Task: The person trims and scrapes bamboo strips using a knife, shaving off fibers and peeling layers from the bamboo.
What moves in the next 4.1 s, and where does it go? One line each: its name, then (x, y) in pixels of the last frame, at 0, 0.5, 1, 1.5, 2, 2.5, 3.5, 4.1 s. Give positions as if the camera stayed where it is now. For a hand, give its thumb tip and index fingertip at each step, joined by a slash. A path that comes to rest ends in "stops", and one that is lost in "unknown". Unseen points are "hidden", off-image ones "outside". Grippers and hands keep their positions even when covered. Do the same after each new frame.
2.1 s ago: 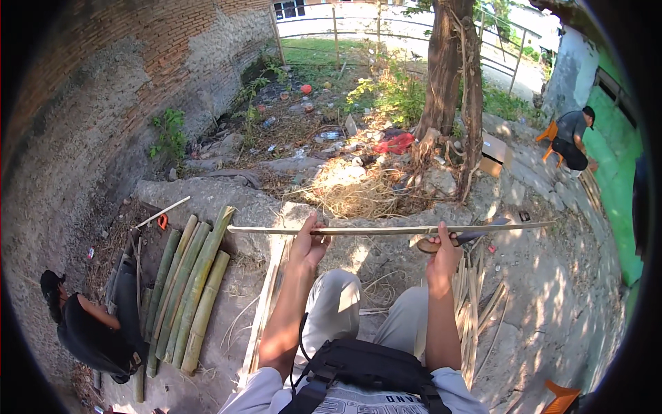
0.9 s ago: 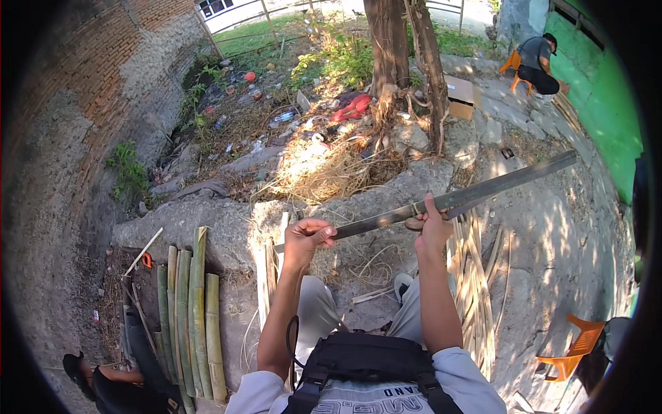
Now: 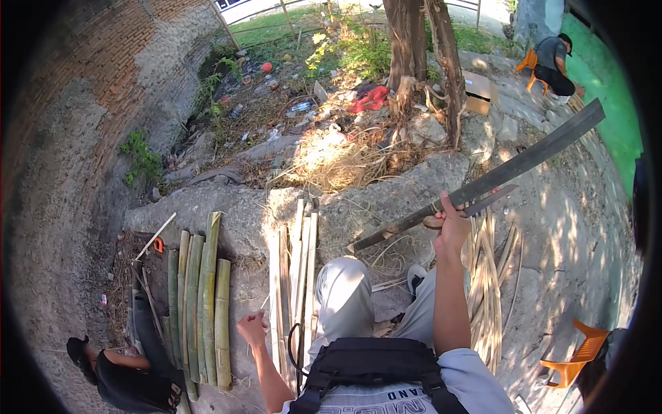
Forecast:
flat bamboo strip: (471, 193) (468, 190) (468, 191) (466, 194) (467, 164) (387, 99) (250, 206) (239, 230)
long knife with wooden handle: (476, 207) (475, 205) (474, 204) (474, 208) (451, 198) (417, 172) (387, 179) (385, 220)
left hand: (259, 308)/(258, 313) (270, 284)/(272, 287) (232, 295)/(257, 291) (247, 274)/(263, 254) (295, 228)/(288, 212) (400, 128)/(399, 128) (159, 137)/(197, 178) (181, 204)/(179, 227)
right hand: (445, 191)/(453, 201) (443, 190)/(452, 200) (442, 193)/(450, 204) (447, 190)/(455, 200) (413, 193)/(429, 200) (364, 216)/(387, 211) (398, 210)/(408, 203) (396, 234)/(406, 236)

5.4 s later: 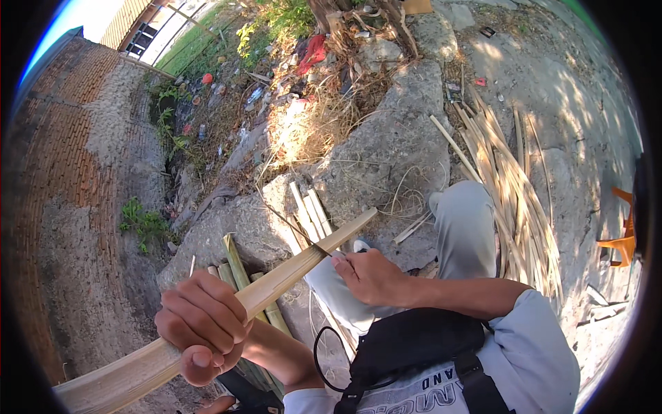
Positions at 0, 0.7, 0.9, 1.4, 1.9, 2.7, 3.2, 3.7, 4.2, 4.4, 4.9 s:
flat bamboo strip: (259, 294) (239, 286) (242, 284) (239, 273) (263, 295) (268, 305) (252, 299) stops
long knife with wooden handle: (308, 240) (269, 249) (283, 246) (281, 238) (291, 259) (360, 238) (368, 239) (372, 244) (377, 247) (403, 235) (393, 237)
left hand: (197, 347)/(202, 350) (137, 301)/(177, 323) (137, 299)/(175, 319) (138, 267)/(176, 292) (127, 349)/(180, 320) (142, 372)/(182, 349) (131, 346)/(168, 337) (132, 348)/(169, 345) (138, 336)/(167, 340) (140, 321)/(163, 330) (142, 331)/(168, 340)
right hand: (333, 258)/(349, 270) (323, 281)/(337, 285) (324, 270)/(339, 282) (328, 266)/(336, 274) (347, 290)/(361, 297) (375, 247)/(385, 263) (382, 246)/(390, 261) (387, 249)/(397, 260) (397, 253)/(406, 261) (416, 248)/(425, 256) (414, 247)/(425, 256)

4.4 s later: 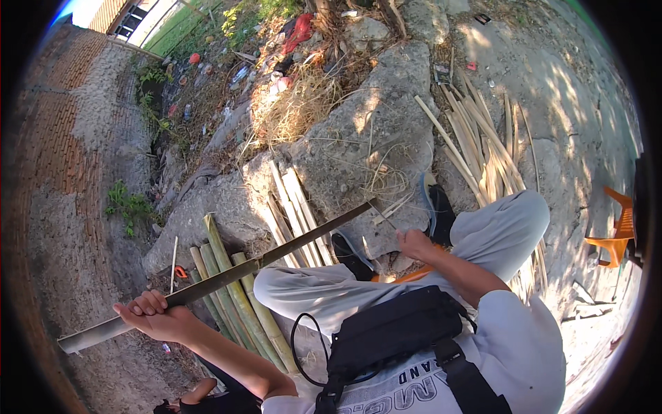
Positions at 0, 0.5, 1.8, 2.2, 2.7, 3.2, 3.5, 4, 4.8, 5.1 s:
flat bamboo strip: (219, 280) (221, 285) (225, 287) (216, 283) (202, 250) (222, 259) (228, 263) (218, 255) (222, 261) (219, 256)
long knife with wooden handle: (383, 217) (372, 220) (374, 221) (375, 219) (313, 203) (303, 208) (298, 206) (255, 219) (240, 240) (294, 209)
left hand: (114, 304)/(136, 312) (116, 313)/(141, 322) (121, 316)/(144, 328) (125, 309)/(144, 307) (116, 285)/(123, 232) (110, 310)/(155, 282) (112, 311)/(159, 290) (106, 291)/(159, 278) (105, 305)/(161, 292) (104, 292)/(156, 286)
right hand: (396, 231)/(405, 240) (393, 230)/(405, 239) (396, 233)/(407, 240) (394, 230)/(405, 241) (341, 224)/(359, 245) (333, 233)/(348, 251) (324, 232)/(338, 249) (302, 259)/(316, 265) (292, 272)/(311, 279) (317, 234)/(333, 248)

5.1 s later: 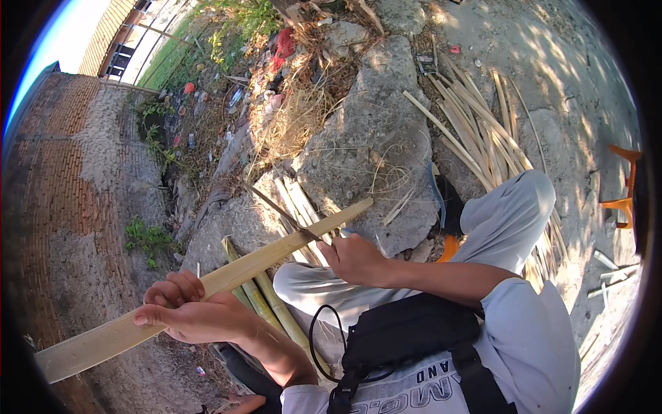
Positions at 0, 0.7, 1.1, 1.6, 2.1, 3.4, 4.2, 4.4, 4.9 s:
long knife with wooden handle: (298, 225) (304, 231) (253, 274) (278, 256) (327, 229) (382, 212) (377, 209) (370, 219) (388, 218)
left hand: (131, 318)/(175, 309) (125, 313)/(167, 308) (124, 313)/(164, 307) (123, 306)/(159, 299) (124, 303)/(156, 296) (144, 323)/(170, 316) stops
right hand: (323, 245)/(341, 255) (335, 245)/(350, 251) (311, 286)/(324, 278) (334, 260)/(346, 260) (363, 243)/(373, 248) (394, 224)/(404, 230) (392, 223)/(402, 230) (390, 234)/(398, 237) (399, 230)/(409, 236)

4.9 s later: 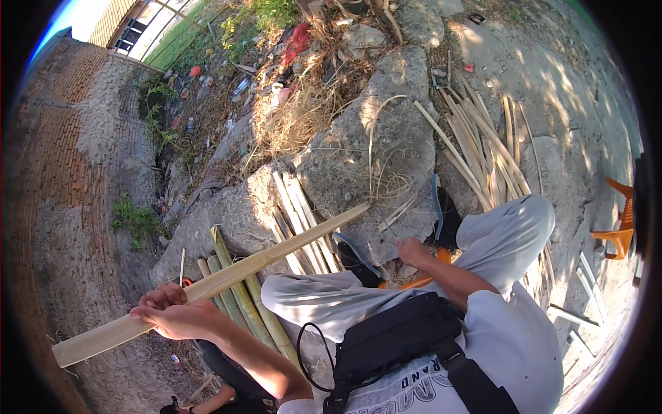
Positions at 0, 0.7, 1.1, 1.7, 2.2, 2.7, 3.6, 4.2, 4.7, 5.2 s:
flat bamboo strip: (221, 278) (227, 277) (227, 277) (224, 283) (239, 282) (242, 275) (231, 267) (230, 273) (234, 290) (238, 283)
long knife with wooden handle: (385, 225) (384, 225) (363, 232) (290, 250) (273, 241) (327, 228) (356, 237) (367, 229) (335, 223) (272, 241)
left hand: (128, 310)/(158, 304) (131, 309)/(155, 302) (130, 306)/(152, 298) (142, 299)/(170, 305) (144, 304)/(180, 315) (141, 297)/(177, 311) (136, 285)/(159, 297) (141, 296)/(160, 299) (154, 334)/(162, 309) (153, 329)/(170, 305)
right hand: (395, 238)/(403, 245) (392, 242)/(400, 254) (381, 248)/(391, 255) (333, 270)/(351, 274) (320, 256)/(334, 273) (350, 245)/(360, 259) (377, 252)/(384, 258) (380, 242)/(386, 255) (358, 236)/(373, 252) (310, 261)/(328, 271)

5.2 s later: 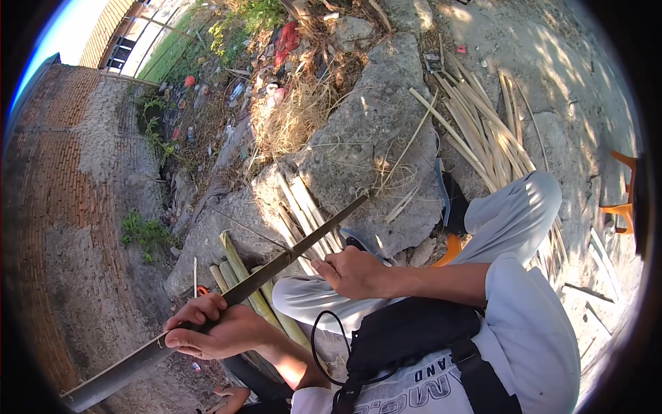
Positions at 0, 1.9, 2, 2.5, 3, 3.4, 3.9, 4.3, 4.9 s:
flat bamboo strip: (243, 290) (262, 289) (268, 289) (264, 286) (259, 290) (252, 287) (243, 302) (239, 297) (241, 293)
long knife with wooden handle: (277, 244) (288, 235) (275, 241) (316, 225) (337, 216) (332, 223) (288, 256) (296, 245) (322, 232)
left hand: (164, 341)/(180, 317) (183, 364)/(187, 329) (186, 366)/(199, 331) (175, 358)/(192, 330) (177, 358)/(184, 328) (166, 351)/(180, 323) (169, 354)/(190, 333) (164, 345)/(181, 325) (161, 343)/(177, 329)
right hand: (316, 260)/(336, 269) (317, 256)/(336, 269) (321, 256)/(342, 274) (336, 242)/(352, 256) (359, 228)/(374, 242) (360, 240)/(371, 251) (327, 267)/(347, 271) (338, 251)/(355, 261) (353, 246)/(368, 252)

